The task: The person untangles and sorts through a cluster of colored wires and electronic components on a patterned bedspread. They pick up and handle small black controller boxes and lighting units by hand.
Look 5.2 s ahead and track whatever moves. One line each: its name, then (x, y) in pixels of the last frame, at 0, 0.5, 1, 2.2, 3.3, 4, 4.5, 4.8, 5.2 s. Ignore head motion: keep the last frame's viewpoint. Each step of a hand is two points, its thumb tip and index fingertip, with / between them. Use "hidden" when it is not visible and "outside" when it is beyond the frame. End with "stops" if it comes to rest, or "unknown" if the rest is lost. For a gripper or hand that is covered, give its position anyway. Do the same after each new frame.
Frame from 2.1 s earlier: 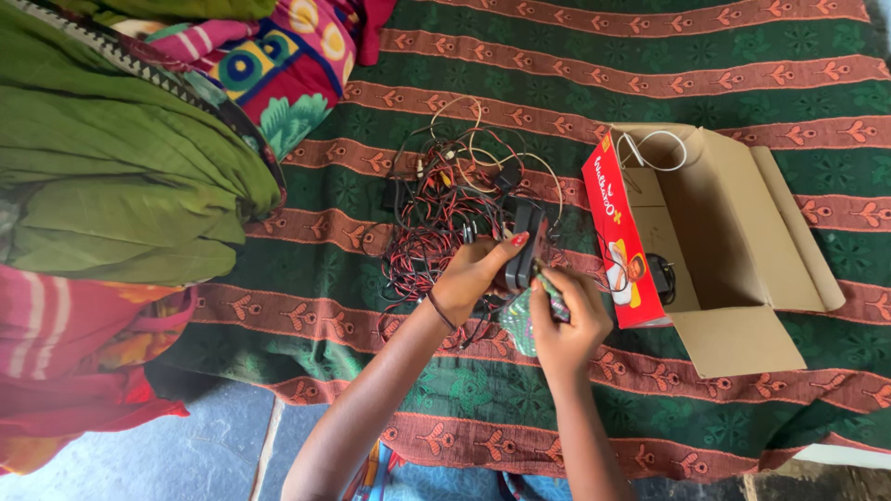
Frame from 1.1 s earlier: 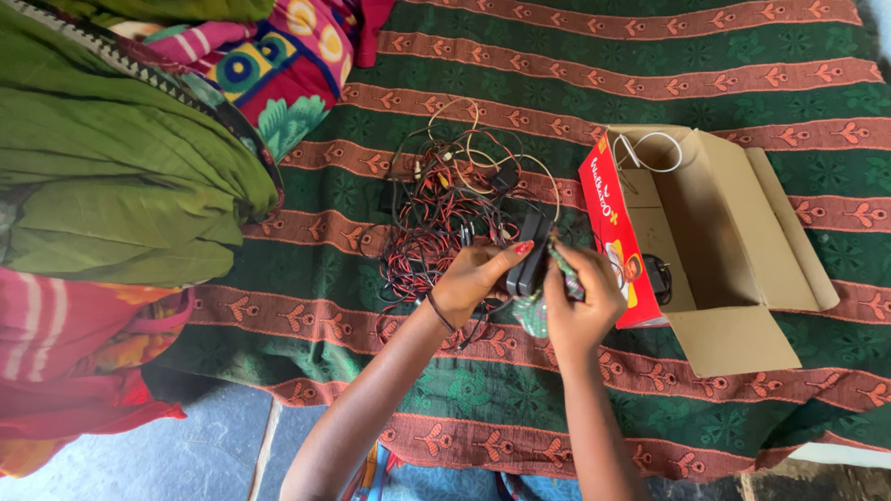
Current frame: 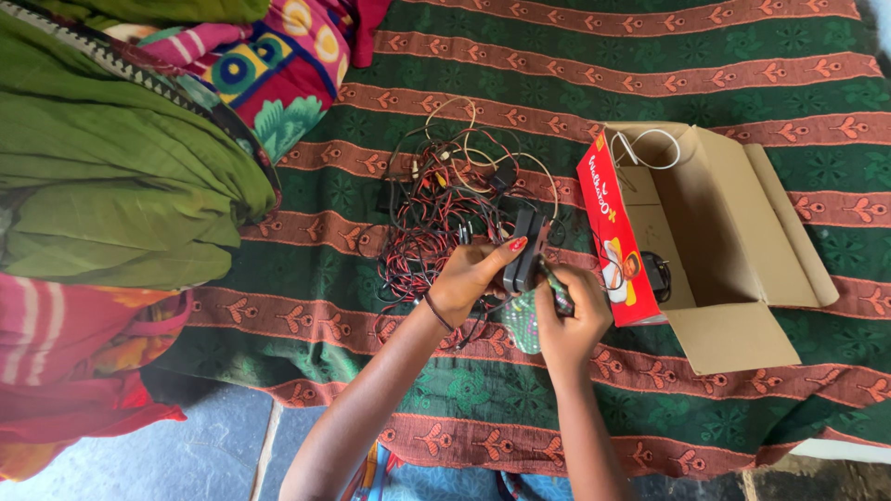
black power adapter: (525, 250) (528, 256) (536, 266) (521, 248) (517, 241) (528, 269) (535, 276) (531, 274) (523, 269)
green dotted cloth: (526, 317) (527, 318) (544, 312) (527, 321) (526, 320) (544, 317) (546, 320) (546, 319) (547, 311)
left hand: (516, 243)/(520, 271) (525, 255)/(530, 261) (532, 267)/(532, 266) (517, 245)/(525, 260) (500, 233)/(517, 254) (514, 253)/(527, 279) (529, 280)/(527, 290) (529, 290)/(520, 272) (529, 294)/(507, 264)
right hand: (546, 279)/(553, 270) (542, 275)/(549, 263) (563, 261)/(570, 252) (541, 279)/(543, 262) (536, 292)/(542, 275) (562, 282)/(569, 266) (567, 282)/(573, 266) (567, 281)/(575, 265) (561, 281)/(565, 266)

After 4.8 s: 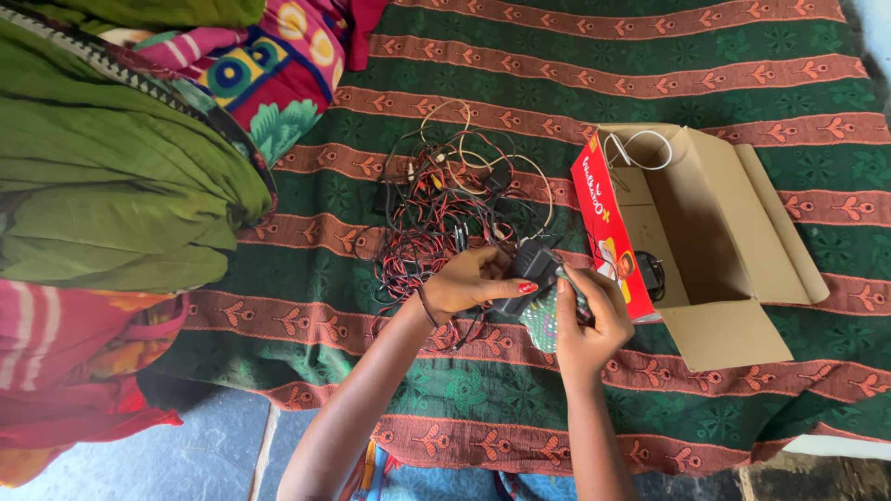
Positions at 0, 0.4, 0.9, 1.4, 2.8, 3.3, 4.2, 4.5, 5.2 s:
black power adapter: (528, 274) (520, 269) (512, 249) (512, 243) (530, 288) (520, 270) (517, 248) (517, 251) (519, 258)
green dotted cloth: (543, 319) (544, 311) (522, 317) (520, 317) (543, 329) (544, 327) (518, 334) (522, 333) (539, 308)
left hand: (526, 290)/(517, 272) (526, 294)/(504, 265) (519, 260)/(499, 257) (498, 234)/(512, 255) (524, 315)/(518, 275) (526, 306)/(509, 249) (527, 275)/(498, 241) (516, 259)/(514, 230) (499, 236)/(522, 233)
right hand: (564, 281)/(572, 265) (558, 281)/(562, 266) (527, 297)/(529, 281) (524, 301)/(527, 288) (566, 280)/(560, 271) (560, 283)/(566, 276) (527, 295)/(533, 283) (536, 294)/(541, 280) (551, 277)/(555, 261)

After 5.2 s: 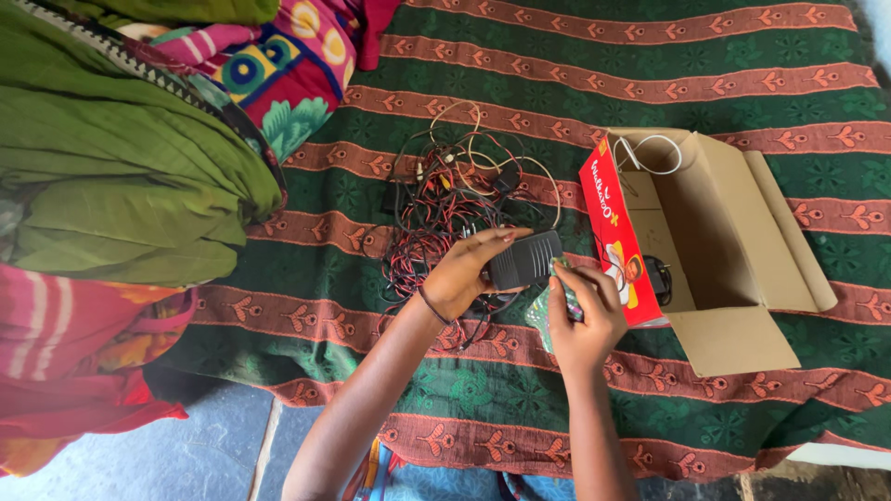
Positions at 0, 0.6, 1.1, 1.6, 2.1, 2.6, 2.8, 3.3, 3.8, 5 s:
black power adapter: (525, 260) (536, 266) (530, 277) (529, 280) (537, 268) (534, 271) (534, 272) (529, 275) (531, 270) (531, 280)
green dotted cloth: (544, 310) (522, 313) (527, 315) (538, 314) (513, 319) (525, 320) (538, 323) (549, 310) (549, 321) (542, 319)
left hand: (506, 238)/(528, 235) (513, 244)/(538, 244) (521, 252)/(543, 251) (521, 256)/(542, 254) (520, 246)/(540, 250) (514, 244)/(536, 247) (513, 246)/(536, 246) (513, 248)/(534, 248) (509, 246)/(531, 246) (518, 258)/(537, 254)
right hand: (556, 279)/(561, 264) (514, 296)/(517, 279) (534, 285)/(539, 271) (550, 279)/(554, 263) (510, 297)/(512, 281) (526, 298)/(528, 283) (540, 293)/(544, 277) (562, 275)/(568, 259) (558, 289)/(563, 275) (552, 289)/(557, 273)

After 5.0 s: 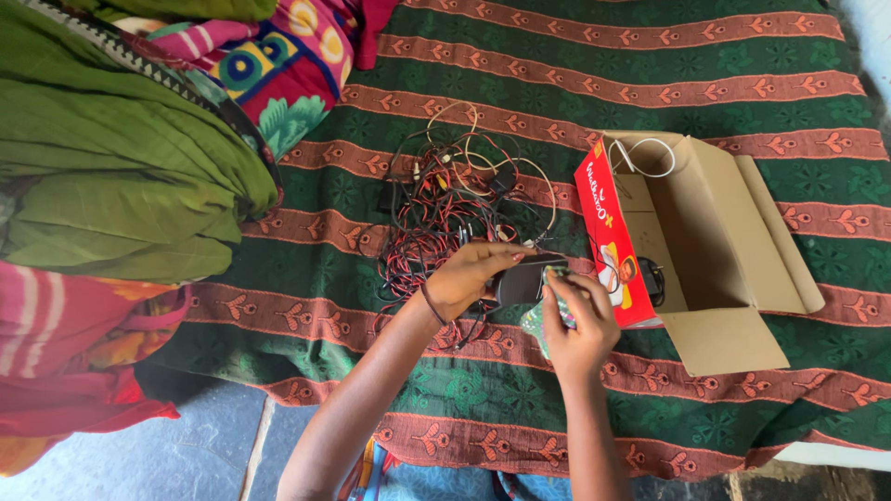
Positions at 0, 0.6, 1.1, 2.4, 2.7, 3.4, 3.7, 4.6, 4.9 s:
black power adapter: (528, 280) (524, 285) (511, 274) (486, 254) (476, 243) (470, 288) (462, 304) stops
green dotted cloth: (539, 319) (534, 318) (528, 346) (517, 355) (530, 357) (532, 347) (528, 348) (534, 343) (523, 350)
left hand: (516, 259)/(534, 254) (521, 261)/(537, 260) (496, 234)/(516, 247) (457, 203)/(478, 228) (444, 199)/(468, 219) (490, 245)/(486, 267) (505, 251)/(503, 285) (526, 289)/(526, 283) (524, 278)/(528, 274)
right hand: (549, 288)/(554, 273) (538, 285)/(543, 270) (546, 308)/(552, 295) (527, 306)/(526, 300) (539, 310)/(539, 304) (543, 301)/(544, 293) (538, 301)/(537, 292) (555, 295)/(556, 287) (525, 310)/(534, 300)

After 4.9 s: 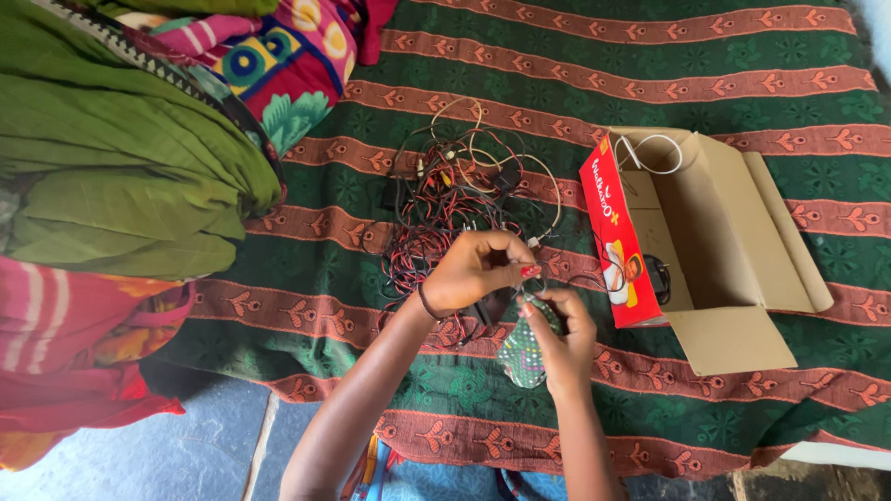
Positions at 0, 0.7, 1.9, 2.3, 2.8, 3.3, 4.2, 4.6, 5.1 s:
green dotted cloth: (525, 348) (520, 342) (534, 338) (540, 349) (538, 344) (552, 355) (537, 332) (561, 306) (574, 299)
thin black cable: (536, 281) (533, 279) (532, 275) (527, 272) (530, 283) (529, 276) (529, 277) (525, 244) (521, 228)
left hand: (526, 275)/(529, 271) (523, 274)/(529, 269) (526, 292)/(521, 286) (516, 268)/(511, 269) (532, 300)/(523, 293) (504, 260)/(491, 262) (521, 277)/(518, 274) (493, 225)/(489, 231) (474, 205)/(472, 212)
right hand: (527, 308)/(536, 298) (518, 313)/(526, 299) (541, 296)/(545, 275) (543, 312)/(539, 301) (538, 305)/(538, 295) (557, 316)/(552, 308) (538, 296)/(542, 285) (563, 270)/(566, 259) (576, 260)/(580, 251)

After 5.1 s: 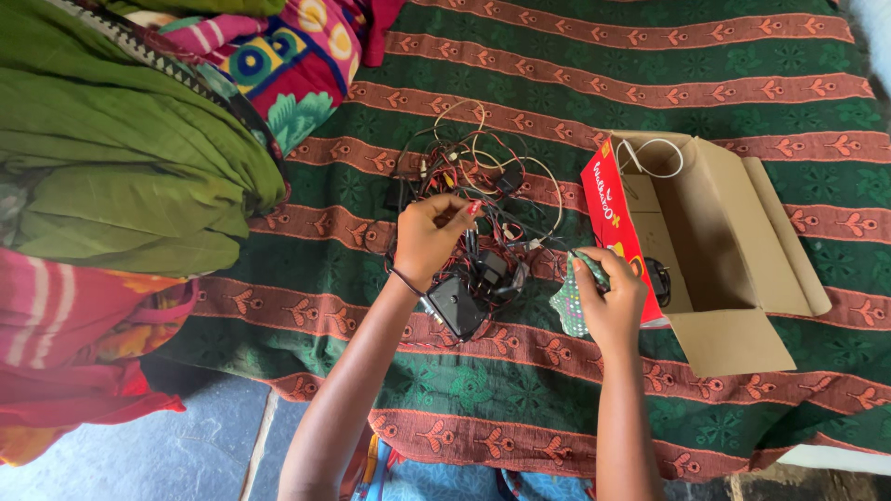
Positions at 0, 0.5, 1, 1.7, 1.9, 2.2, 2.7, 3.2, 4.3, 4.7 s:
green dotted cloth: (574, 301) (547, 299) (555, 294) (570, 291) (553, 295) (542, 293) (556, 293) (584, 290) (553, 291) (579, 282)
thin black cable: (522, 230) (538, 253) (527, 244) (534, 242) (533, 257) (528, 256) (522, 252) (519, 233) (527, 250) (525, 229)
left hand: (477, 207)/(475, 213) (527, 262)/(532, 244) (491, 238)/(507, 233) (514, 245)/(503, 208) (528, 274)/(520, 242) (522, 270)/(515, 260) (507, 253)/(497, 255) (462, 211)/(464, 218) (507, 259)/(514, 254) (470, 224)/(476, 224)
right hand: (576, 262)/(580, 253) (542, 266)/(544, 253) (551, 263)/(555, 249) (566, 258)/(569, 247) (543, 267)/(544, 253) (531, 272)/(532, 254) (539, 265)/(544, 252) (575, 262)/(580, 248) (536, 264)/(540, 251) (569, 254)/(574, 241)

